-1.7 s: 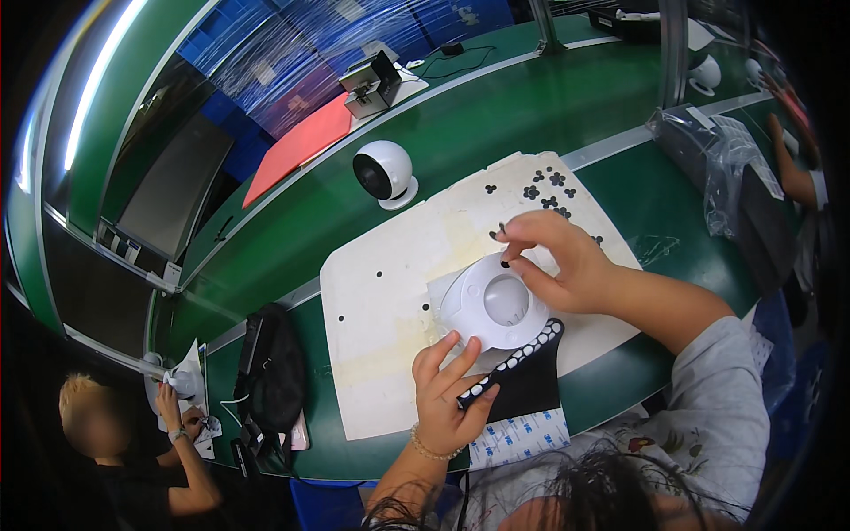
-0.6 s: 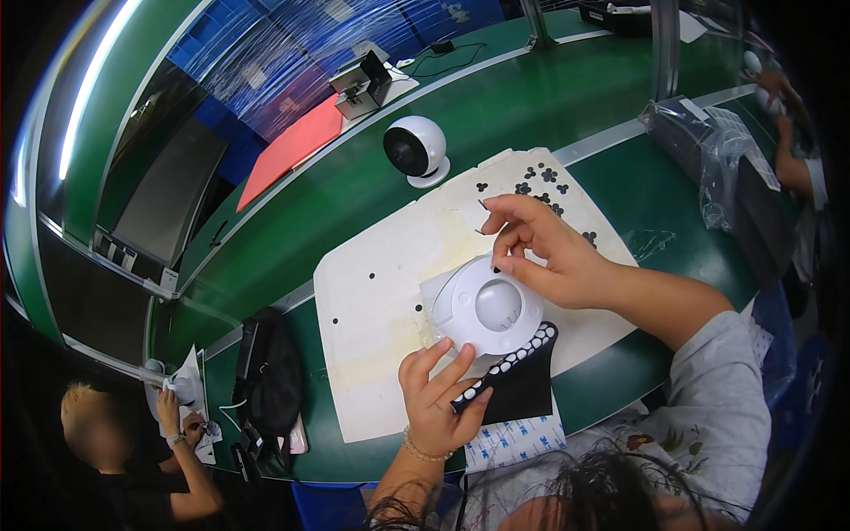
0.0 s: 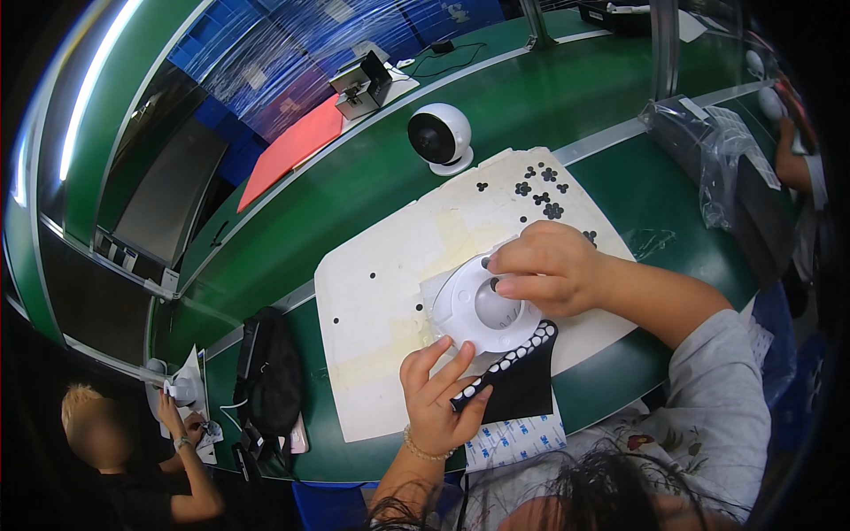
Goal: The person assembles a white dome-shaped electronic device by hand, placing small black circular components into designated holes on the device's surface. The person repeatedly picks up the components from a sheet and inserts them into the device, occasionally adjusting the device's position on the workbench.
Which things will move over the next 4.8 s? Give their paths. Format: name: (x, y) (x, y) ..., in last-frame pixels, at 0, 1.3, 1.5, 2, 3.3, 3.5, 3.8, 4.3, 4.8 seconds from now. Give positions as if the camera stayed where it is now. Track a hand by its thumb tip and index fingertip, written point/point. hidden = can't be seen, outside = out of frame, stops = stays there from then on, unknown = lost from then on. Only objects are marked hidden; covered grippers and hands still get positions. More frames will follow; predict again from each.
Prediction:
right hand: (524, 284)/(494, 288) (486, 289)/(448, 258) (486, 292)/(447, 257) (500, 308)/(460, 301) (521, 341)/(518, 333) (523, 346)/(516, 336) (525, 349)/(514, 336) (525, 342)/(516, 332) (530, 357)/(513, 339)

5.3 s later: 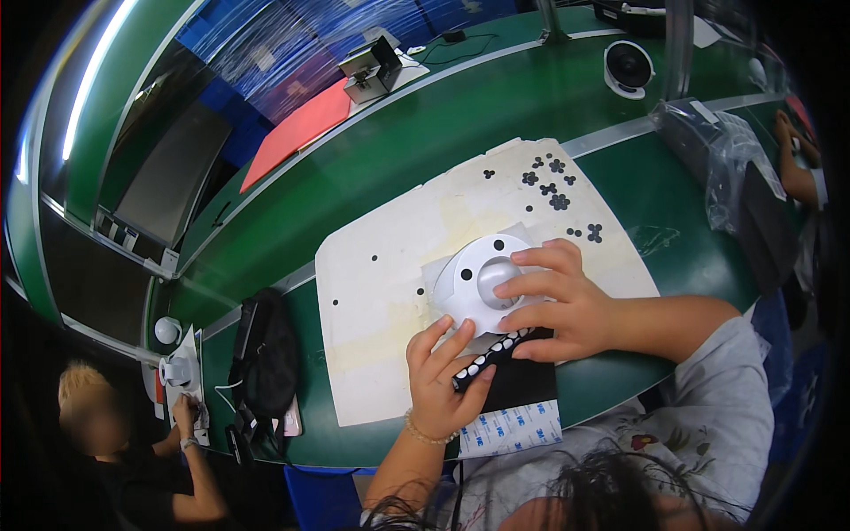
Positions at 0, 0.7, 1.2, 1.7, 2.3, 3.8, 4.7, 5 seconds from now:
black adhesive pad sheet: (513, 376) (512, 365) (511, 363) (510, 364) (510, 364) (504, 367) (386, 293) (386, 295)
left hand: (485, 366)/(479, 354) (480, 364)/(472, 350) (476, 363)/(468, 348) (475, 365)/(466, 349) (475, 364)/(465, 350) (482, 356)/(471, 333) (371, 275)/(335, 261) (372, 275)/(343, 260)
right hand: (520, 351)/(510, 332) (538, 290)/(535, 284) (534, 287)/(528, 281) (532, 291)/(532, 287) (534, 292)/(532, 287) (535, 298)/(526, 284) (545, 282)/(543, 266) (527, 254)/(505, 206)

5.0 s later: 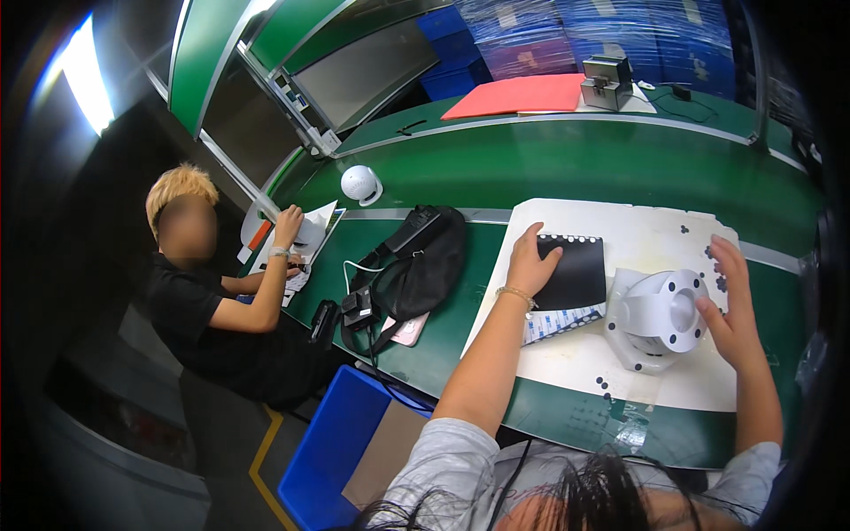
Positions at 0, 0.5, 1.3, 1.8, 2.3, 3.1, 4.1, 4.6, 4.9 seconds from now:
white dome-shaped device: (661, 311) (669, 313) (806, 194) stops
white dome-shaped device: (360, 185) (360, 185) (360, 185) (360, 185) (360, 185) (360, 185) (360, 185) (486, 171) (502, 152)
left hand: (560, 250)/(542, 223) (564, 253)/(552, 232) (564, 252)/(552, 232) (561, 253)/(550, 234) (563, 253)/(551, 235) (562, 254)/(551, 235) (530, 220)/(514, 194) (476, 199)/(462, 151) (494, 185)/(452, 147)
right hand: (705, 303)/(712, 258) (699, 300)/(698, 276) (705, 232)/(708, 226) (675, 251)/(673, 235) (681, 252)/(680, 238) (683, 257)/(681, 242) (663, 257)/(662, 239) (650, 263)/(651, 246) (650, 260)/(649, 241)

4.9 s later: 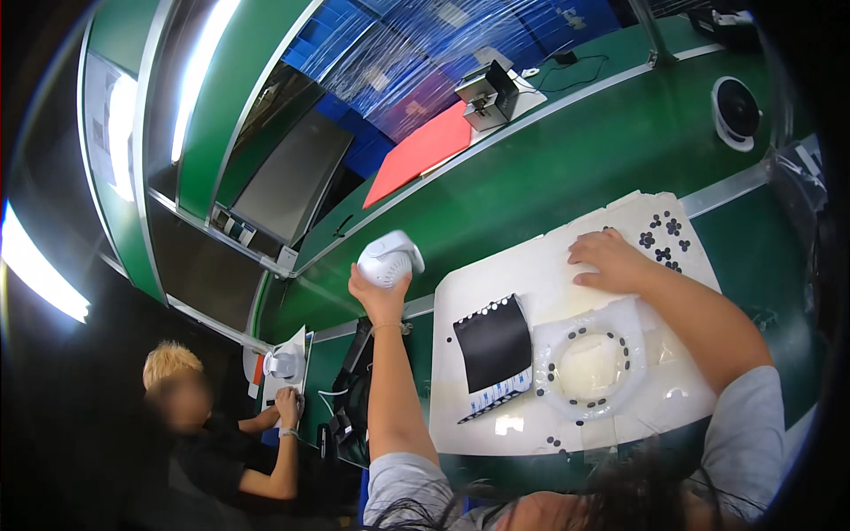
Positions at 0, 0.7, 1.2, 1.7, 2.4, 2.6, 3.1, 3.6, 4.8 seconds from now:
white dome-shaped device: (389, 260) (530, 382) (561, 375) (557, 368) stops
black adhesive pad sheet: (494, 346) (494, 346) (504, 337) (495, 383) (488, 404) (489, 395) (496, 398) (497, 400) (505, 391)
left hand: (407, 281)/(355, 266) (540, 397)/(519, 332) (484, 335)/(457, 319) (469, 380)/(458, 364) (491, 404)/(475, 406) (488, 401)/(474, 402) (496, 404)/(487, 401) (499, 402)/(487, 402) (512, 407)/(502, 407)
right hand: (580, 282)/(574, 262) (569, 337)/(543, 311) (583, 346)/(567, 329) (523, 388)/(498, 335) (516, 398)/(508, 387) (516, 401)/(505, 391) (518, 417)/(492, 409) (516, 414)/(485, 404) (516, 432)/(462, 431)

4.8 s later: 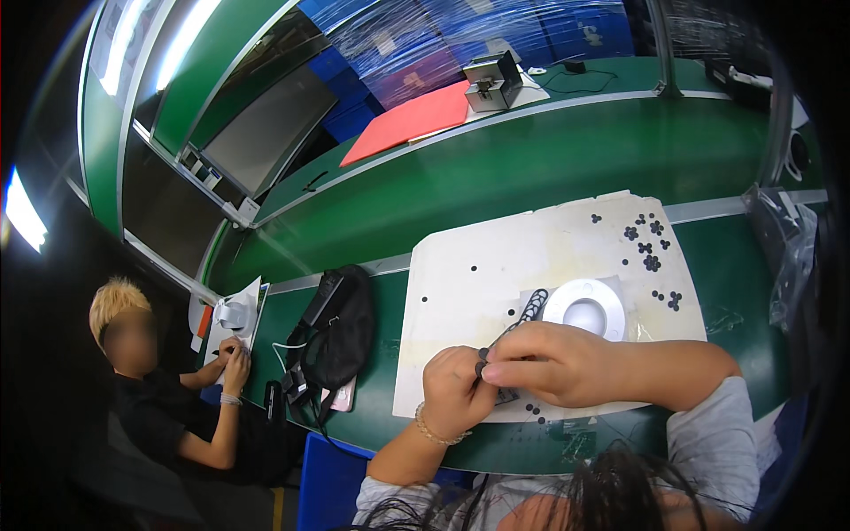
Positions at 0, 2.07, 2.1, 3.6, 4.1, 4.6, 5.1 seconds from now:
white dome-shaped device: (583, 312) (604, 328) (604, 328) (594, 331) (564, 339) (577, 336) (580, 337)
black adhesive pad sheet: (502, 345) (560, 400) stops
left hand: (497, 369)/(489, 367) (529, 395)/(530, 386) unknown
right hand: (516, 388)/(476, 375) (609, 286)/(580, 227) (610, 287)/(580, 227) (600, 327)/(561, 294) (607, 350)/(563, 328) (601, 314)/(575, 267) (581, 317)/(554, 274)

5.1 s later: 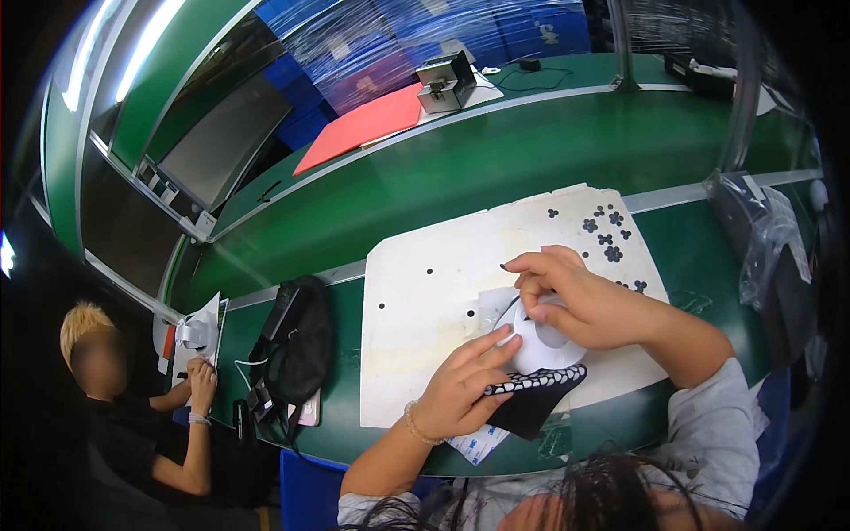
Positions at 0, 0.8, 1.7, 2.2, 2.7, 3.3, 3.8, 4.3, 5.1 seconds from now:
left hand: (504, 391)/(500, 382) (505, 392)/(502, 381) (507, 386)/(504, 375) (506, 386)/(501, 377) (505, 386)/(501, 377) (510, 385)/(507, 374) (513, 385)/(509, 374) (504, 385)/(498, 375) (510, 391)/(504, 343)
right hand: (542, 314)/(510, 272) (542, 313)/(509, 272) (566, 371)/(551, 333) (562, 357)/(567, 353) (561, 362)/(565, 355) (568, 363)/(570, 350) (577, 356)/(577, 339) (567, 377)/(561, 355) (568, 385)/(569, 379)

